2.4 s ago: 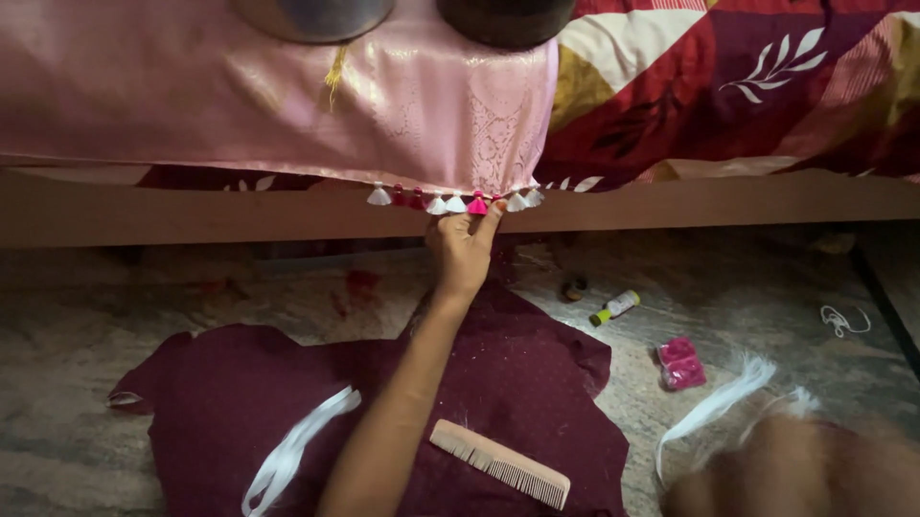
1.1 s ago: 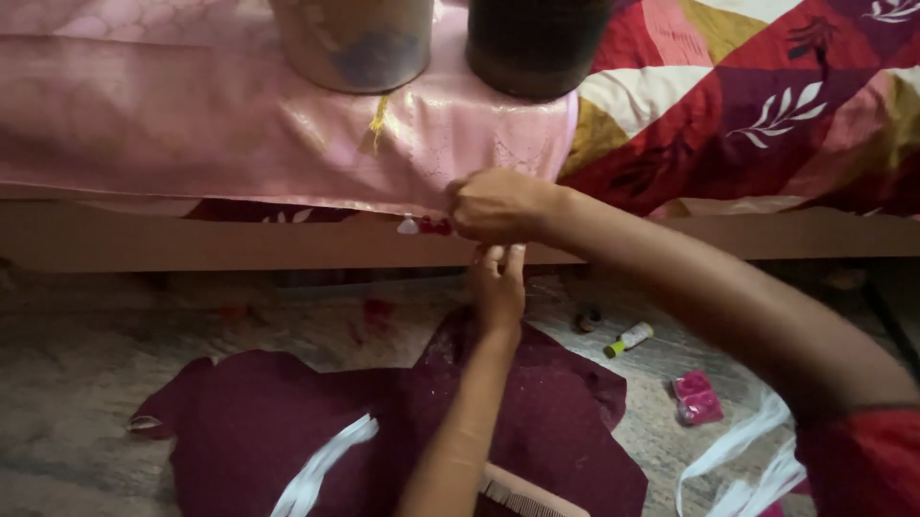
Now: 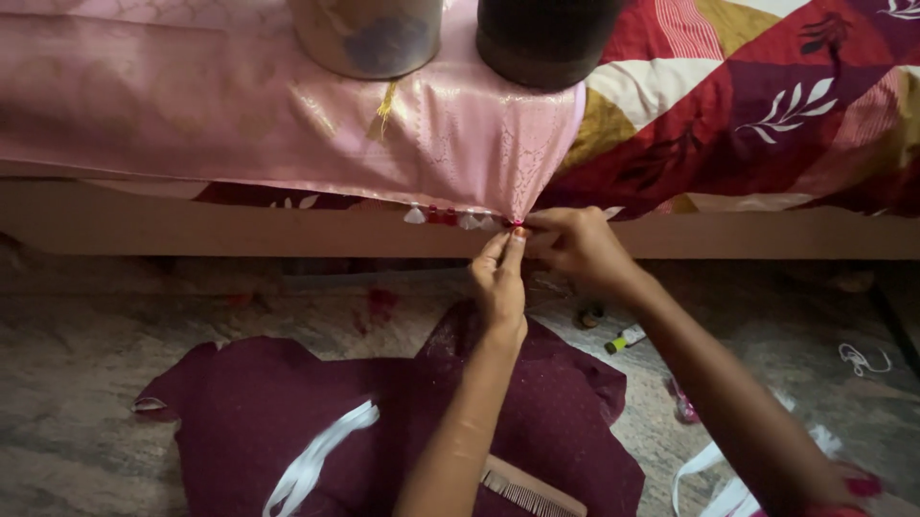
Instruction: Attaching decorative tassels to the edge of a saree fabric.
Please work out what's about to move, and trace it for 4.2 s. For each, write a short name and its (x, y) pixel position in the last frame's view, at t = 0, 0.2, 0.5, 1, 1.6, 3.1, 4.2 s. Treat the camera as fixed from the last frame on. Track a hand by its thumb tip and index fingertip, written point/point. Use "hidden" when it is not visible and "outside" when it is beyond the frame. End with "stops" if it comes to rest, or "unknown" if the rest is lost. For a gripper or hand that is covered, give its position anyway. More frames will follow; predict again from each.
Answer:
right hand: (531, 245)/(518, 221) (525, 241)/(518, 220) (527, 239)/(523, 224) (563, 244)/(553, 235) (485, 212)/(500, 209) (541, 241)/(530, 223) (530, 222)/(522, 214)

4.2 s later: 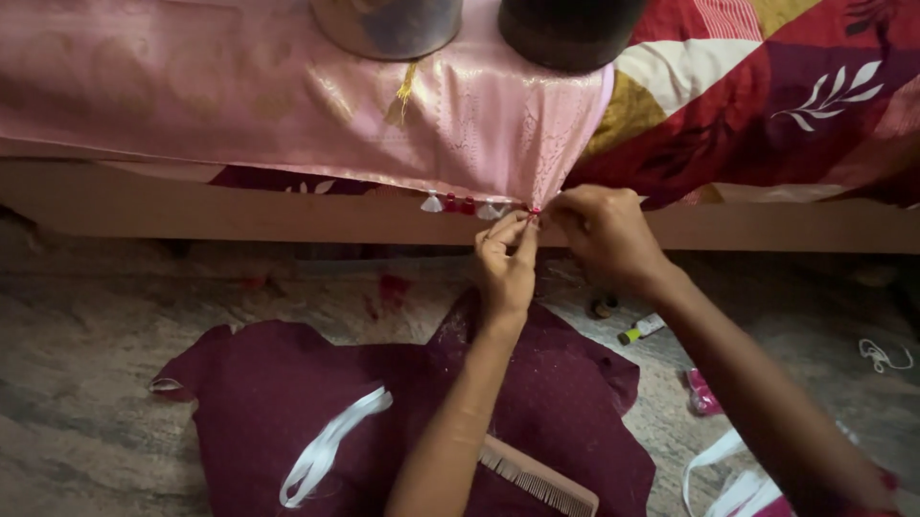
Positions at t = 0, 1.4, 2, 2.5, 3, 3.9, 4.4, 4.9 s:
pink saree with tassels: (352, 89) (346, 82) (349, 84) (359, 85) (363, 90) (352, 84) (320, 73) (305, 67)
pink silk thread bundle: hidden hidden (542, 270) (545, 254) (547, 247) (545, 253) (542, 257) (551, 262)
thin gold thread: (543, 210) (548, 216) (528, 228) (548, 217) (555, 209) (551, 213) (559, 209) (558, 210)
left hand: (534, 223)/(541, 220) (546, 219)/(547, 224) (546, 220)/(550, 229) (558, 244)/(546, 232) (539, 206)/(540, 205) (538, 212)/(540, 202) (552, 213)/(549, 205) (557, 209)/(550, 212)
right hand: (553, 215)/(544, 207) (581, 201)/(581, 203) (562, 217)/(552, 216) (564, 212)/(558, 212) (571, 214)/(569, 211) (564, 220)/(565, 216) (569, 209)/(569, 207) (564, 214)/(559, 205)

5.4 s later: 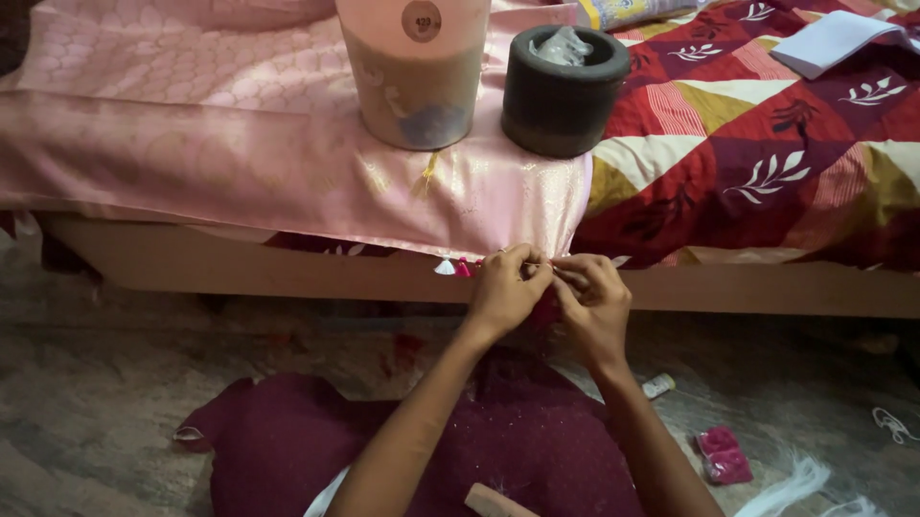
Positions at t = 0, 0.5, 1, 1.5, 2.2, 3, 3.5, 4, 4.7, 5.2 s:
pink saree with tassels: (348, 151) (358, 151) (397, 157) (400, 154) (397, 155) (398, 156) (399, 156) (397, 158) (394, 164) (410, 185)
pink silk thread bundle: (543, 316) (544, 309) (545, 306) (544, 304) (543, 304) (551, 301) (543, 301) (543, 293) stops
thin gold thread: (554, 269) (554, 269) (544, 272) (540, 270) (539, 268) (546, 261) (542, 260) (541, 254) (547, 261) hidden
left hand: (548, 266)/(544, 272) (546, 269)/(548, 269) (533, 265)/(529, 268) (533, 266)/(530, 270) (526, 270)/(526, 275) (545, 266)/(543, 264) (540, 263)/(537, 261) (525, 251)/(529, 261) (538, 254)/(546, 268) (548, 285)/(531, 271)
right hand: (554, 278)/(557, 260) (565, 274)/(563, 269) (573, 275)/(570, 275) (569, 271)/(566, 272) (568, 274)/(565, 273) (561, 264)/(560, 255) (559, 269)/(556, 262) (578, 259)/(579, 252) (565, 265)/(568, 260) unknown

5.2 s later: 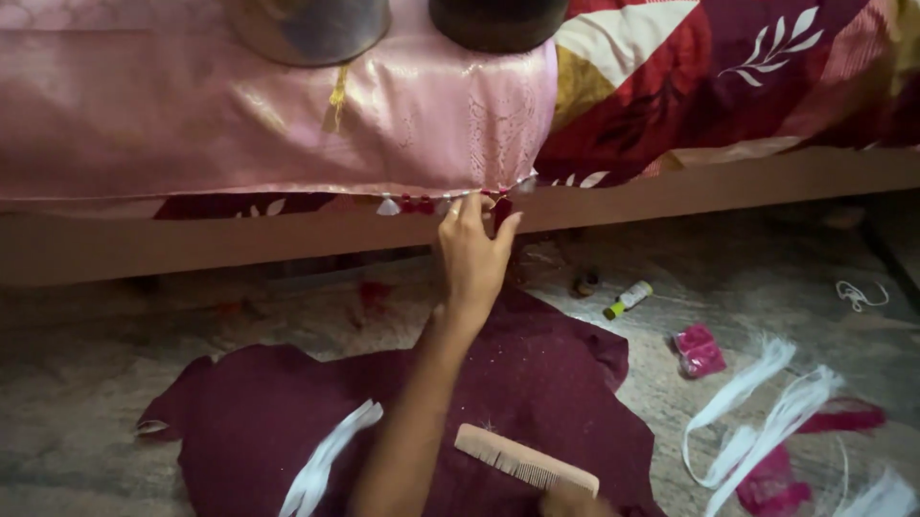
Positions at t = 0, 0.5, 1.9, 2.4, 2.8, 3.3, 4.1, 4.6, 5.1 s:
pink saree with tassels: (295, 101) (304, 99) (268, 132) stops
pink silk thread bundle: (502, 218) (504, 202) (494, 233) (490, 208) (491, 237) (478, 238) (480, 223) (487, 227) (493, 228)
black-handled scissors: hidden (567, 512) (596, 298) (615, 306) (652, 285) (645, 253) (605, 201) (604, 197) (609, 204)
left hand: (511, 211)/(488, 197) (517, 189)/(486, 177) (492, 211)/(497, 210) (471, 197)/(442, 192) (491, 199)/(484, 188) (478, 187)/(478, 204) (474, 198)/(493, 195) (481, 198)/(497, 196) (483, 198)/(498, 198)

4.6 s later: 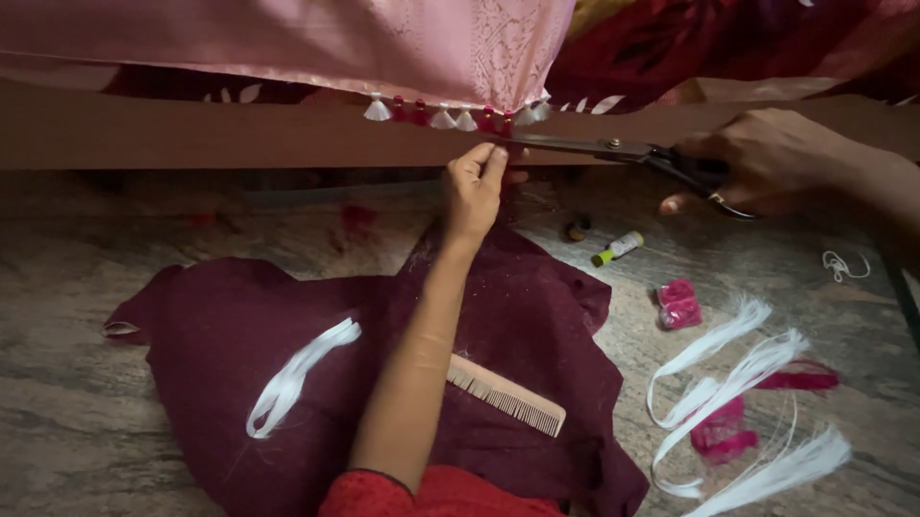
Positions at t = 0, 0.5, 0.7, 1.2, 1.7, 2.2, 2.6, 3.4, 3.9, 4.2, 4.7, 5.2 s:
pink saree with tassels: (295, 40) (295, 40) (295, 40) (295, 40) (295, 40) (295, 40) (295, 40) outside (288, 1) (290, 4) (289, 0) (307, 8)
pink silk thread bundle: (509, 180) (514, 181) (515, 184) (475, 194) (473, 222) (433, 340) (371, 409) (406, 399) stops
black-handled scissors: (641, 154) (647, 161) (651, 164) (576, 290) (472, 465) stops
left hand: (507, 147)/(524, 146) (508, 147)/(523, 150) (511, 147)/(526, 148) (468, 159)/(487, 159) (463, 183)/(484, 185) (360, 203)/(368, 206) (404, 192)/(398, 176) (498, 155)/(494, 168) (521, 149)/(502, 155) (514, 152)/(522, 153) (420, 137)/(515, 120) (352, 140)/(419, 125)
right hand: (682, 214)/(681, 161) (679, 225)/(682, 186) (683, 229)/(684, 188) (606, 419)/(622, 406) (464, 284)/(497, 228) (460, 391)/(441, 389) (377, 382)/(366, 377) (553, 122)/(547, 116) (546, 132)/(552, 97) (545, 145)/(551, 105) (593, 104)/(577, 97) (571, 146)/(557, 137)

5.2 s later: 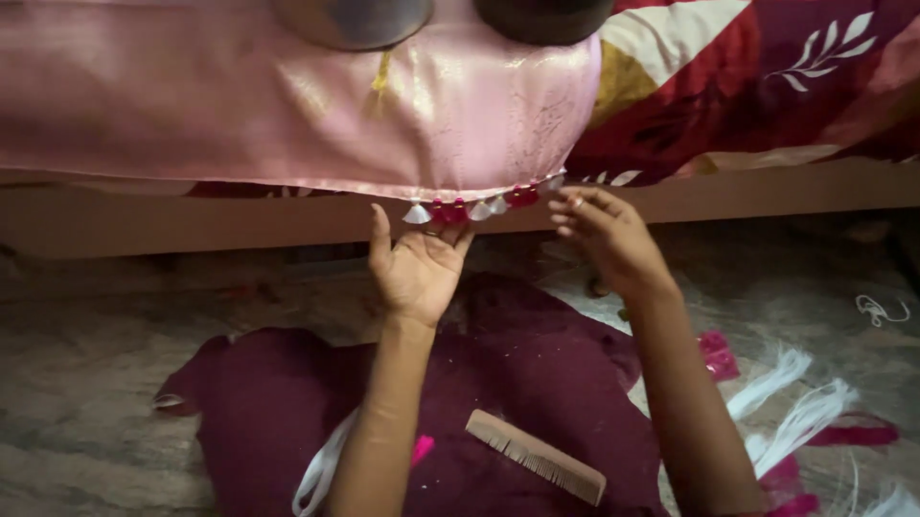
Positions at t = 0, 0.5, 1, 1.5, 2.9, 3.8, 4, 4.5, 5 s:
pink saree with tassels: (328, 93) (357, 136) (361, 123) (366, 110) (366, 110) (366, 110) (366, 110) (366, 110) (368, 92)
peach plastic comb: (536, 457) (536, 457) (536, 457) (536, 457) (571, 391) (674, 334) (632, 359) (611, 397) (611, 397)
white silk thread bundle: (323, 462) (323, 462) (352, 426) (349, 338) (626, 380) (589, 395) (562, 399) hidden hidden
left hand: (372, 210)/(432, 192) (442, 211)/(444, 203) (366, 213)/(380, 207) (413, 321)/(433, 302) (572, 420)/(585, 413) (524, 419)/(538, 409) (498, 399)/(509, 395) (490, 283)/(494, 271) (449, 197)/(452, 203)
right hand: (575, 200)/(561, 192) outside (373, 484)/(349, 474) (431, 360)/(424, 350) (611, 424)/(605, 410) (665, 366)/(665, 358) (650, 386)/(653, 372) (499, 273)/(493, 265) (463, 243)/(459, 231)

